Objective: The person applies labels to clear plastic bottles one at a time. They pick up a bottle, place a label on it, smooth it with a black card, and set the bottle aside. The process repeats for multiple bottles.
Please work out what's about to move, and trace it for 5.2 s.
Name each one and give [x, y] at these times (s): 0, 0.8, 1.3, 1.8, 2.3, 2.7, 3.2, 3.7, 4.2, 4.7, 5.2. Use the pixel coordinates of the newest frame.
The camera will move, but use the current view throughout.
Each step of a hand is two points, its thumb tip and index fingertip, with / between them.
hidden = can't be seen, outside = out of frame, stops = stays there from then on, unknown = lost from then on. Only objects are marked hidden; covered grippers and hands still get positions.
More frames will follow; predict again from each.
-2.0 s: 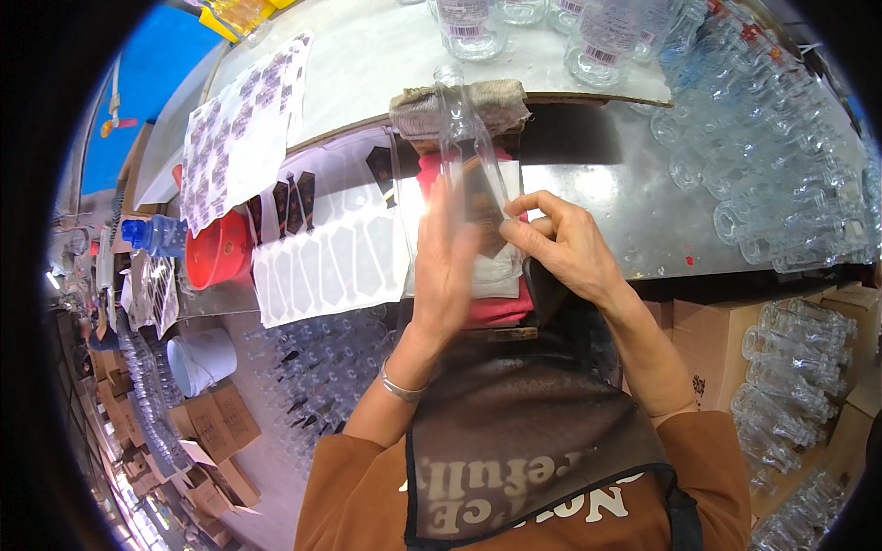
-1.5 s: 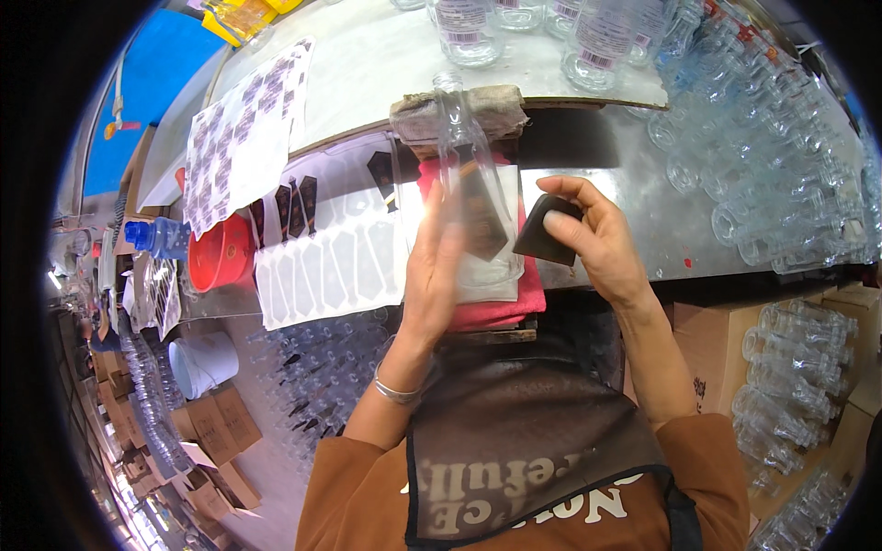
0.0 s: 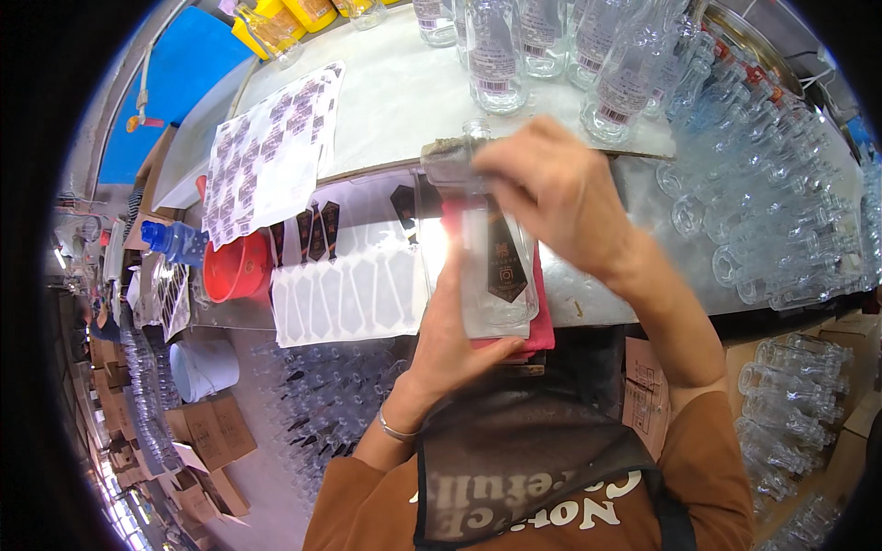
clear bottle: [493, 248] [499, 237] [495, 231] [495, 231] [495, 231] [495, 231] [491, 223] [497, 227] stops
black smoothing card: hidden [577, 289] hidden hidden hidden hidden hidden hidden hidden [572, 289] [549, 194]
clear barcode label: hidden hidden hidden hidden [265, 198] [284, 222] [496, 246] [502, 255] stops
left hand: [515, 338]/[458, 243] [520, 325]/[453, 231] [465, 294]/[405, 226] [276, 216]/[238, 200] [300, 220]/[273, 189] [292, 240]/[291, 224] [499, 322]/[507, 270] [493, 273]/[494, 212] [489, 266]/[490, 212] stops
right hand: [499, 196]/[493, 180] [564, 247]/[540, 261] [551, 288]/[551, 260] [571, 275]/[570, 252] [572, 281]/[572, 258] [551, 315]/[556, 267] [523, 315]/[532, 252] [539, 276]/[531, 239] [511, 254]/[513, 227] [555, 215]/[538, 217] [549, 203]/[541, 174]

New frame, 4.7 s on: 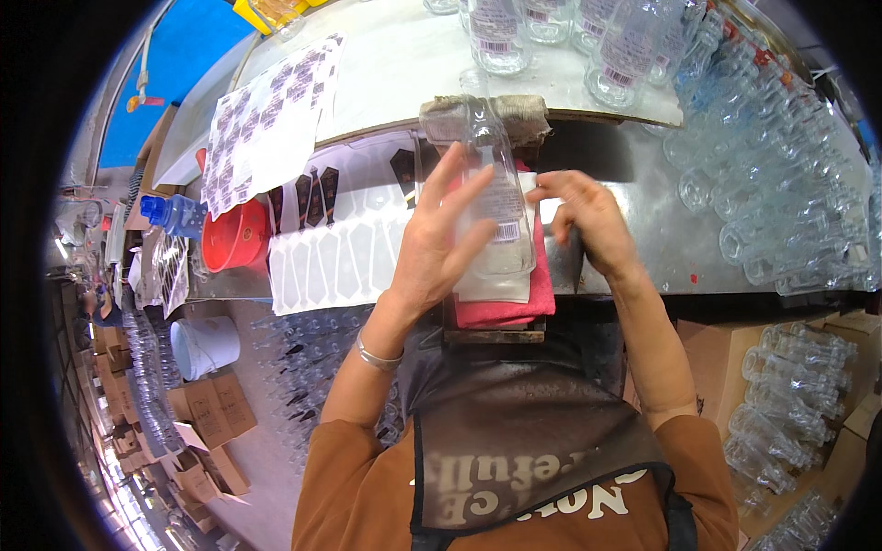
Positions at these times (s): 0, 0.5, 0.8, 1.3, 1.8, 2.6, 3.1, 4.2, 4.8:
clear bottle: [493, 186] [498, 186] [495, 190] [497, 176] [494, 184] [498, 197] [487, 195] outside outside
black smoothing card: [576, 255] [553, 152] [501, 172] hidden hidden hidden hidden [561, 245] [569, 224]
clear barcode label: [500, 211] [503, 210] [499, 218] [501, 191] [497, 212] [504, 228] [489, 216] [424, 3] [424, 3]
left hand: [492, 226]/[493, 170] [496, 224]/[495, 167] [500, 228]/[458, 144] [513, 285]/[436, 187] [503, 283]/[462, 191] [416, 229]/[392, 160] [494, 100]/[463, 67] outside outside
right hand: [560, 177]/[542, 180] [553, 161]/[544, 132] [518, 148]/[504, 119] [486, 248]/[479, 240] [529, 222]/[519, 197] [482, 171]/[491, 167] [532, 290]/[519, 279] [572, 247]/[574, 239] [574, 226]/[575, 218]

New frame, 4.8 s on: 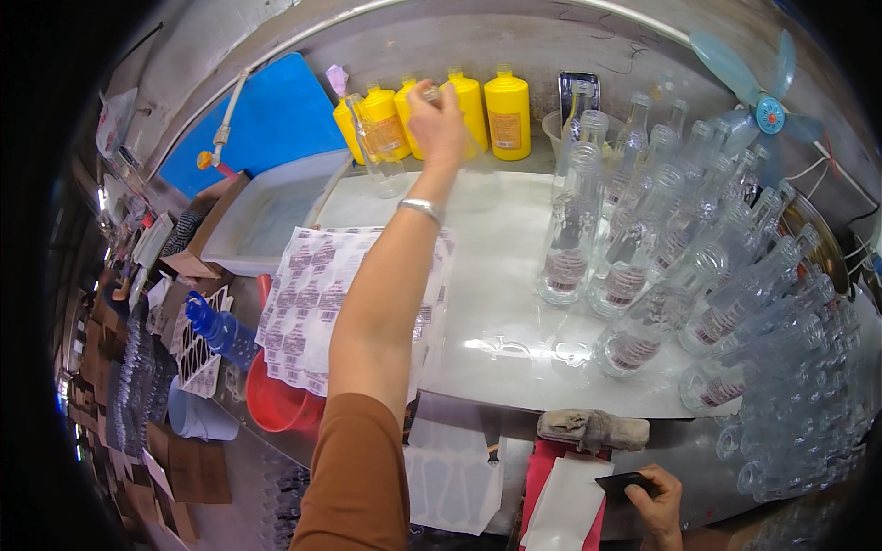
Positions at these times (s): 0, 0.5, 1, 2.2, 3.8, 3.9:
black smoothing card: [623, 486] [616, 485] [622, 486] outside outside outside
clear bottle: [462, 154] [358, 211] [343, 224] [564, 479] [571, 460] [571, 461]
clear bottle: [378, 149] [378, 156] [391, 175] [493, 307] stops
left hand: [455, 87]/[419, 76] [370, 121]/[352, 94] [372, 121]/[355, 110] [624, 403]/[600, 344] [559, 535]/[556, 501] [558, 537]/[552, 501]
right hand: [627, 489]/[629, 480] [621, 487]/[623, 480] [627, 488]/[628, 478] [578, 543]/[565, 487] [584, 525]/[591, 500] [587, 524]/[593, 499]

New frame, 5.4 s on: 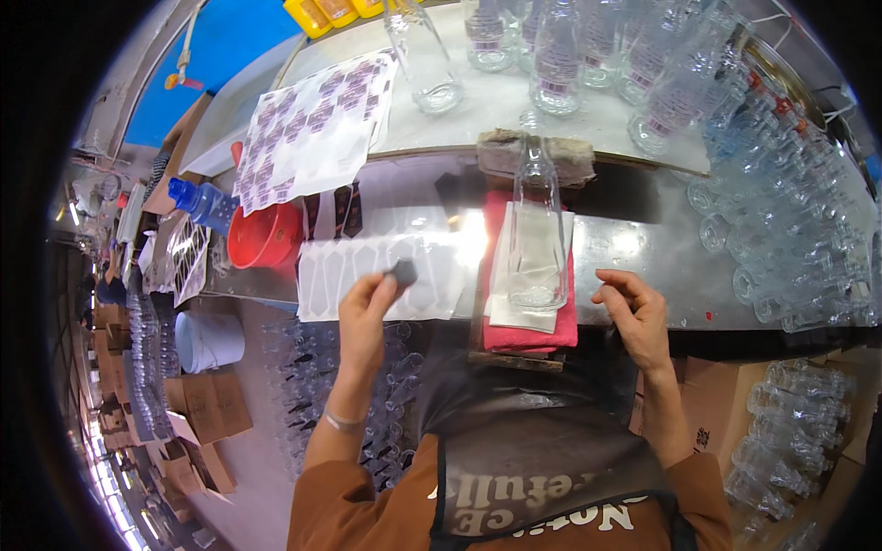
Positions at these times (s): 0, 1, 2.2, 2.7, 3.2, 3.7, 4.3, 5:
black smoothing card: hidden hidden [592, 336] [590, 336] [601, 289] [590, 252] [591, 249] [607, 217]
black tie-shaped label: [401, 274] [546, 236] stops
left hand: [392, 280]/[399, 276] [538, 240]/[537, 184] [526, 270]/[512, 217] [527, 272]/[511, 218] [533, 257]/[507, 206] [543, 227]/[523, 189] [524, 173]/[522, 175] [525, 178]/[523, 176]
right hand: [605, 293]/[599, 277] [556, 243]/[558, 222] [559, 270]/[558, 243] [557, 267]/[559, 242] [573, 219]/[565, 209] [546, 180]/[553, 196] [552, 176]/[556, 203] [614, 171]/[592, 169]

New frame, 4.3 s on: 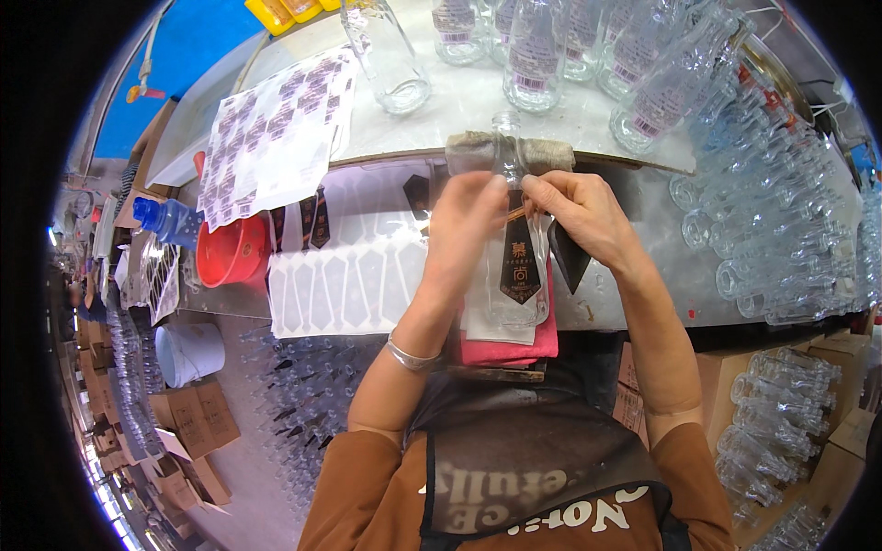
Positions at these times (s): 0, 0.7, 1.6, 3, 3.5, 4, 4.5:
black smoothing card: [569, 255] [586, 222] [558, 147] [548, 179] [560, 207] [573, 236] [561, 219]
black tie-shaped label: [518, 255] [520, 254] [522, 255] [520, 253] [522, 234] [517, 256] [517, 239]
left hand: [496, 177]/[494, 177] [497, 182]/[495, 177] [502, 177]/[498, 179] [488, 174]/[498, 175] [485, 173]/[498, 179] [499, 192]/[496, 177] [463, 224]/[481, 204]
right hand: [527, 179]/[531, 206] [594, 173]/[570, 169] [565, 137]/[555, 112] [553, 191]/[546, 166] [534, 285]/[510, 278] [584, 247]/[564, 228] [532, 323]/[517, 319]

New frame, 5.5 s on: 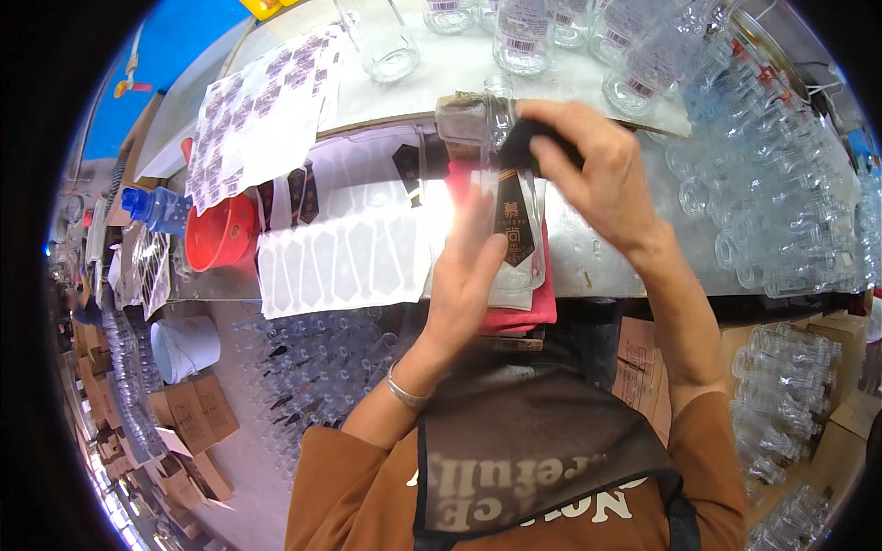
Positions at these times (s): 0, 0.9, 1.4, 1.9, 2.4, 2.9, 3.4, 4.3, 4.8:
black smoothing card: [531, 145] [555, 148] [566, 150] [573, 230] [558, 224] [565, 217] [551, 138] [544, 203] [539, 242]
left hand: [503, 244]/[473, 189] [536, 297]/[471, 197] [500, 203]/[468, 169] [495, 136]/[494, 160] [479, 145]/[506, 163] [472, 145]/[499, 160] [473, 210]/[474, 186] [513, 295]/[463, 206] [522, 288]/[479, 206]
right hand: [545, 148]/[530, 115] [550, 218]/[540, 194] [583, 114]/[558, 110] [542, 147]/[527, 175] [508, 140]/[513, 178] [516, 128]/[521, 177] [561, 132]/[555, 103] [521, 207]/[501, 188] [559, 277]/[547, 266]

